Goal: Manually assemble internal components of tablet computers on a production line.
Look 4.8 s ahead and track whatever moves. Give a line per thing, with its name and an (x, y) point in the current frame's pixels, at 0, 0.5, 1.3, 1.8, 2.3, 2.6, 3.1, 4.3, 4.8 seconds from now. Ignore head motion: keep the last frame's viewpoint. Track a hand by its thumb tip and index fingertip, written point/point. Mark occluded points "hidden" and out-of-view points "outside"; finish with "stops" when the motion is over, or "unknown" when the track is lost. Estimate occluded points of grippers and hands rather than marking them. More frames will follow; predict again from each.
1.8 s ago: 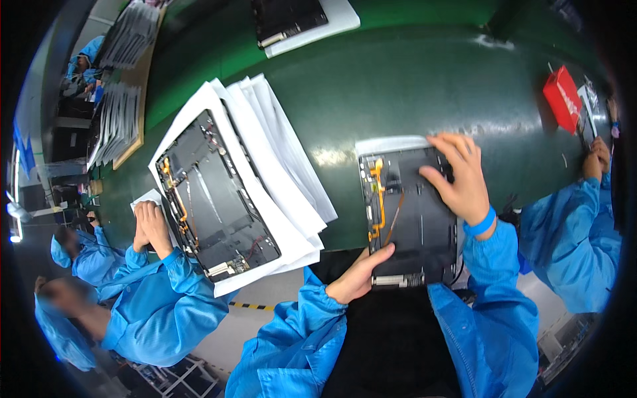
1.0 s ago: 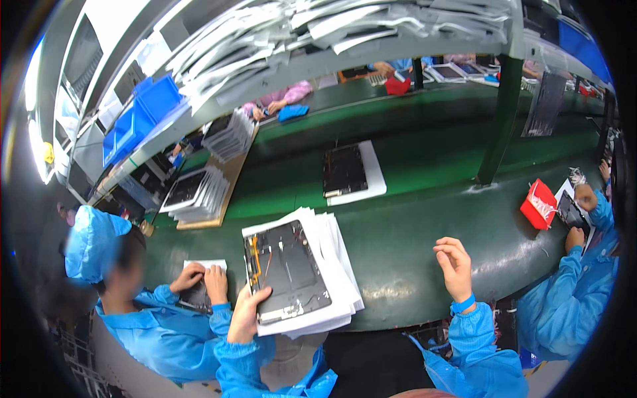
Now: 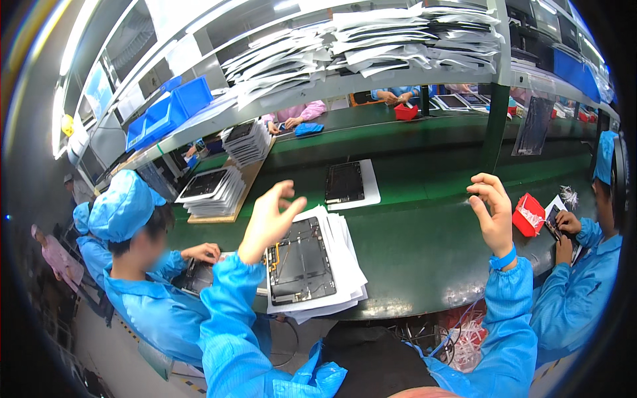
stack of tablet chassis with foam sheets: (277, 66) (267, 64) (259, 75) (261, 79) (251, 75) (237, 90) (383, 240) (452, 265) (455, 258)
left hand: (303, 201)/(292, 185) (215, 64)/(231, 81) (217, 73)/(245, 80) (209, 90)/(232, 90) (205, 75)/(230, 78) (173, 104)/(197, 96) (349, 300)/(358, 290) (430, 303)/(429, 281) (430, 276)/(432, 275)
right hand: (472, 199)/(470, 189) (294, 98)/(312, 54) (269, 59)/(297, 44) (310, 45)/(285, 62) (291, 41)/(278, 56) (291, 44)/(265, 61) (452, 251)/(430, 243) (443, 308)/(454, 293) (462, 301)/(468, 294)

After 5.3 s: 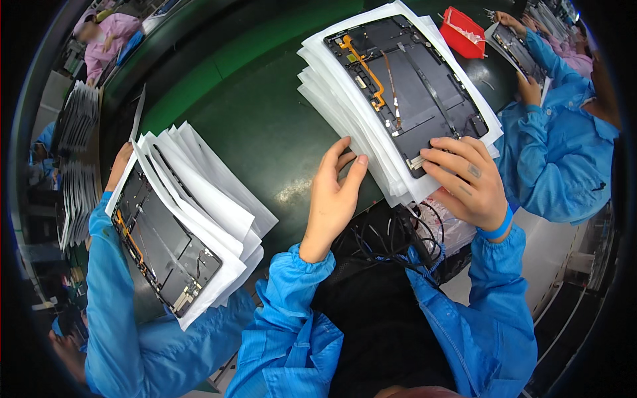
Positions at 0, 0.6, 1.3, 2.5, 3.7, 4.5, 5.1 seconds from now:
black tablet chassis on foam sheet: (408, 92) (441, 37) (406, 87) (341, 191) stops
thin copper flex cable: (392, 88) (392, 88) (392, 88) (347, 217) (345, 228) (340, 199) (338, 196)
left hand: (361, 158)/(346, 137) (405, 119)/(379, 90) (396, 133)/(381, 103) (344, 220)/(364, 224) (343, 249)/(348, 240) (341, 244)/(339, 219) (341, 238)/(339, 207)
right hand: (436, 184)/(433, 166) (500, 103)/(494, 93) (455, 210)/(458, 165) (359, 223)/(351, 218) (445, 196)/(438, 192) (343, 182)/(338, 175) (342, 179)/(337, 172)

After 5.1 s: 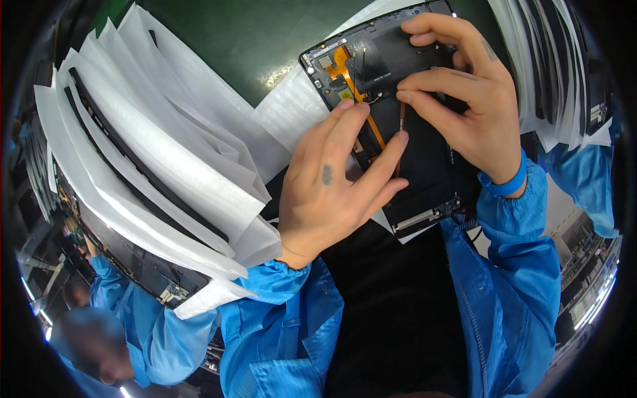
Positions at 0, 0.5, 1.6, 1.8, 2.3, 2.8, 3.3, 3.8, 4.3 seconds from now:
thin copper flex cable: (402, 121) hidden (398, 144) stops
black ribbon cable: (450, 153) (442, 123) (459, 189) (456, 195) (444, 189) (430, 190) (428, 192) (437, 238) (462, 263)
white adhesive backing strip: hidden hidden (462, 191) (460, 198) (447, 190) (432, 191) (427, 193) (484, 189) hidden
left hand: (389, 182)/(401, 140) (392, 140)/(397, 93) (455, 214)/(466, 188) (441, 217)/(451, 204) (440, 221)/(455, 202) (422, 225)/(436, 210) (417, 222)/(425, 215) (399, 275)/(412, 273) (452, 292)/(457, 282)
right hand: (416, 96)/(412, 84) (444, 81)/(443, 65) (455, 220)/(476, 224) (461, 230)/(477, 222) (466, 221)/(471, 205) (455, 225)/(455, 204) (446, 210)/(449, 203) (553, 177)/(555, 176) (473, 272)/(473, 266)

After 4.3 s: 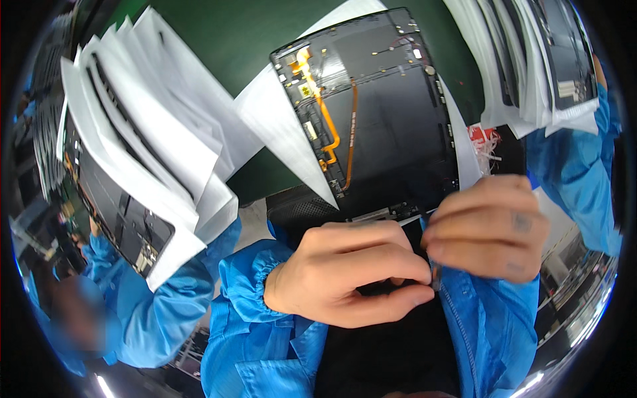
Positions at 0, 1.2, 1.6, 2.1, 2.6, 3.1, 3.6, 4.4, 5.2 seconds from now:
black tablet chassis on foam sheet: (376, 117) (376, 117) (376, 117) (376, 117) (375, 116) (401, 155) (314, 64) (277, 65) (129, 130)
black ribbon cable: (430, 254) (399, 130) (400, 130) (396, 129) (119, 137) stops
left hand: (417, 283)/(419, 269) (375, 221)/(408, 183) (384, 210)/(402, 173) (382, 148)/(385, 94) (338, 204)/(332, 169) (374, 255)/(376, 203) (279, 227)/(215, 97) (222, 183)/(180, 111) (111, 270)/(106, 247)
right hand: (438, 260)/(433, 248) (391, 72)/(392, 56) (391, 75)/(394, 61) (384, 71)/(381, 49) (387, 67)/(374, 34) (513, 169)/(499, 136) (533, 175)/(511, 131) (487, 154)/(468, 121) (536, 132)/(554, 118)

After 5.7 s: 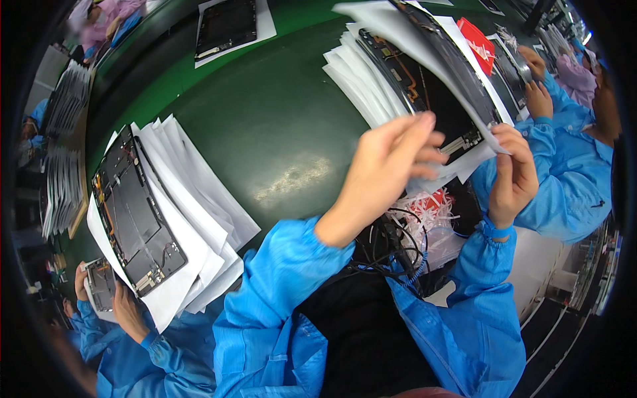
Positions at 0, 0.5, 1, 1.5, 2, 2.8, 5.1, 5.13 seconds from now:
black tablet chassis on foam sheet: (453, 60) (455, 78) (329, 221) (325, 209) stops
thin copper flex cable: (445, 93) (445, 93) (323, 232) (315, 232) (323, 244) (328, 239) (323, 248) (323, 250)
left hand: (424, 115)/(427, 119) (434, 99)/(429, 80) (314, 265)/(312, 252) (314, 253)/(330, 254) (324, 257)/(332, 246) (322, 262)/(330, 248) (317, 234)/(323, 210) (317, 234)/(323, 209)
right hand: (498, 149)/(499, 145) (469, 216)/(478, 183) (334, 206)/(323, 191) (329, 214)/(324, 206) (339, 255)/(324, 241) (392, 227)/(390, 225) (328, 195)/(326, 187) (330, 195)/(328, 186)

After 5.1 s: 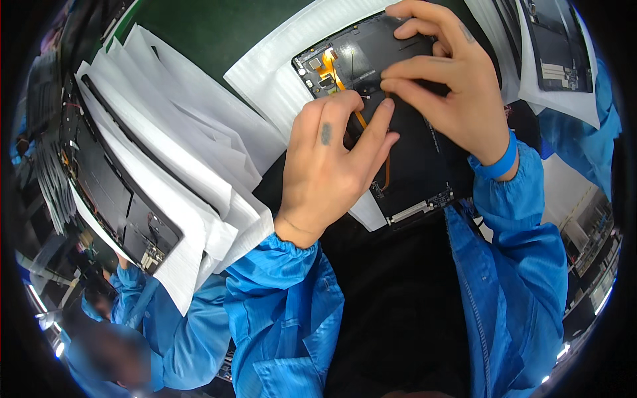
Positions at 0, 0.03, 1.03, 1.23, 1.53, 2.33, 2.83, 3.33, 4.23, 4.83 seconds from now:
thin copper flex cable: (387, 159) (387, 161) (376, 126) stops
black ribbon cable: (434, 137) (434, 137) (429, 169) (422, 167) (429, 169) (452, 224) (435, 140) (419, 123) (424, 119) (422, 118)
white adhesive backing strip: hidden hidden (426, 163) (419, 163) (428, 167) (532, 178) hidden hidden hidden hidden
left hand: (376, 137)/(392, 103) (377, 136)/(390, 102) (423, 195)/(434, 174) (422, 197)/(433, 181) (425, 201)/(437, 187) (424, 272)/(442, 255) (408, 197)/(402, 138) (398, 191)/(426, 159) (407, 199)/(427, 156) (362, 221)/(343, 210)
right hand: (399, 80)/(398, 68) (401, 80)/(400, 66) (437, 194)/(443, 178) (442, 190)/(443, 176) (452, 179)/(455, 175) (517, 184)/(519, 171) (441, 103)/(439, 89) (412, 70)/(417, 54) (416, 66)/(416, 47) (409, 55)/(396, 14)

